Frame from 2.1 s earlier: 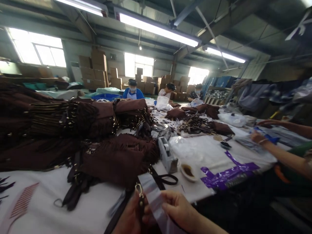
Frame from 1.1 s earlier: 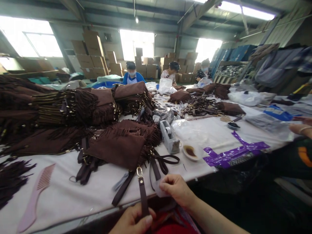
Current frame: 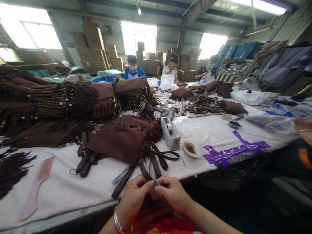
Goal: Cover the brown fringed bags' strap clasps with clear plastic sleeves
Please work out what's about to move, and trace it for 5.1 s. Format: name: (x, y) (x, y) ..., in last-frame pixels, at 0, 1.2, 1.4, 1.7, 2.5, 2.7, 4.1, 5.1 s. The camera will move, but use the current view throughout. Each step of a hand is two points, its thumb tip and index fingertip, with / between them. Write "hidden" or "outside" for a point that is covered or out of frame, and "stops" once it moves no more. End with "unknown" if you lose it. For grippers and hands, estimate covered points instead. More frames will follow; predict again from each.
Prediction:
clear plastic sleeve: (155, 194) (154, 196) (155, 193) (148, 190) (148, 189) (150, 191) (146, 190) (153, 198)
brown fringed bag with clasp strap: (121, 143) (118, 143) (117, 142) (116, 144) (117, 144) (117, 144) (115, 139) (118, 142)
left hand: (154, 181)/(155, 183) (141, 162)/(142, 163) (141, 163)/(142, 164) (135, 170)/(139, 170) (136, 165)/(137, 162) (135, 167)/(136, 168) (131, 155)/(133, 157) (143, 169)/(147, 173)
right hand: (155, 190)/(154, 189) (146, 175)/(148, 181) (145, 170)/(147, 175) (135, 164)/(138, 168) (138, 160)/(141, 169) (136, 163)/(139, 168) (144, 189)/(145, 191) (144, 188)/(147, 194)

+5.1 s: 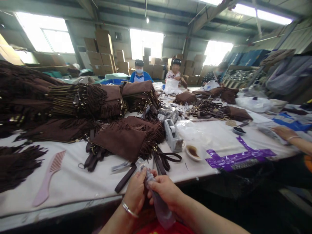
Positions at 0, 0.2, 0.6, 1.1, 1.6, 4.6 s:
clear plastic sleeve: (155, 194) (151, 192) (148, 185) (132, 180) (122, 190) (132, 168)
brown fringed bag with clasp strap: (124, 140) (123, 140) (126, 141) (125, 142) (123, 146) (119, 140)
left hand: (146, 167)/(150, 170) (139, 162)/(143, 164) (139, 167)/(146, 168) (135, 177)/(137, 184) (120, 193)/(125, 193) (133, 174)/(136, 182)
right hand: (148, 184)/(149, 190) (147, 191)/(149, 196) (149, 193)/(151, 199) (144, 182)/(138, 181) (124, 189)/(123, 187) (166, 160)/(166, 165)

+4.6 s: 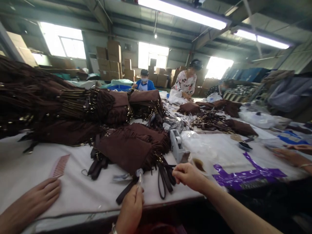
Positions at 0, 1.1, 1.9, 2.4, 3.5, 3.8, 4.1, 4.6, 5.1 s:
clear plastic sleeve: (139, 179) (138, 192) (138, 202) (138, 205) (146, 208) (145, 207) (142, 202) (143, 202) (151, 214)
brown fringed bag with clasp strap: (128, 148) (129, 152) (129, 155) (128, 154) (126, 158) (126, 159) (126, 159) (129, 161) (131, 163)
left hand: (141, 186)/(144, 196) (135, 198)/(138, 198) (141, 200)/(141, 206) (140, 196)/(143, 208) (144, 200)/(144, 211) (143, 203)/(138, 214) (144, 206)/(140, 215) (141, 208)/(141, 216) (147, 194)/(146, 202)
right hand: (175, 173)/(176, 180) (143, 194)/(142, 202) (143, 201)/(140, 203) (144, 197)/(145, 201) (148, 200)/(148, 206) (146, 202)/(150, 207) (148, 205)/(150, 211) (149, 203)/(150, 210) (150, 210)/(151, 217)

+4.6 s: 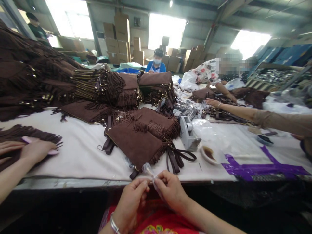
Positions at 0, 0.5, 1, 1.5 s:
clear plastic sleeve: (152, 177) (158, 188) (154, 184) (154, 188)
left hand: (150, 182)/(149, 188) (155, 171)/(154, 178) (158, 181)/(155, 185) (156, 175)/(154, 182)
right hand: (157, 179)/(158, 185) (158, 185)/(158, 190) (154, 189)/(158, 194) (157, 193)/(159, 195)

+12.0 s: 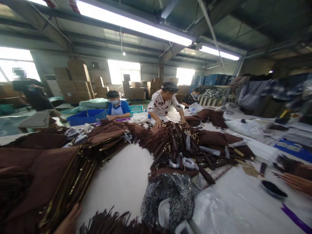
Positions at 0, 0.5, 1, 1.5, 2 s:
left hand: (75, 230)/(86, 230) outside outside unknown

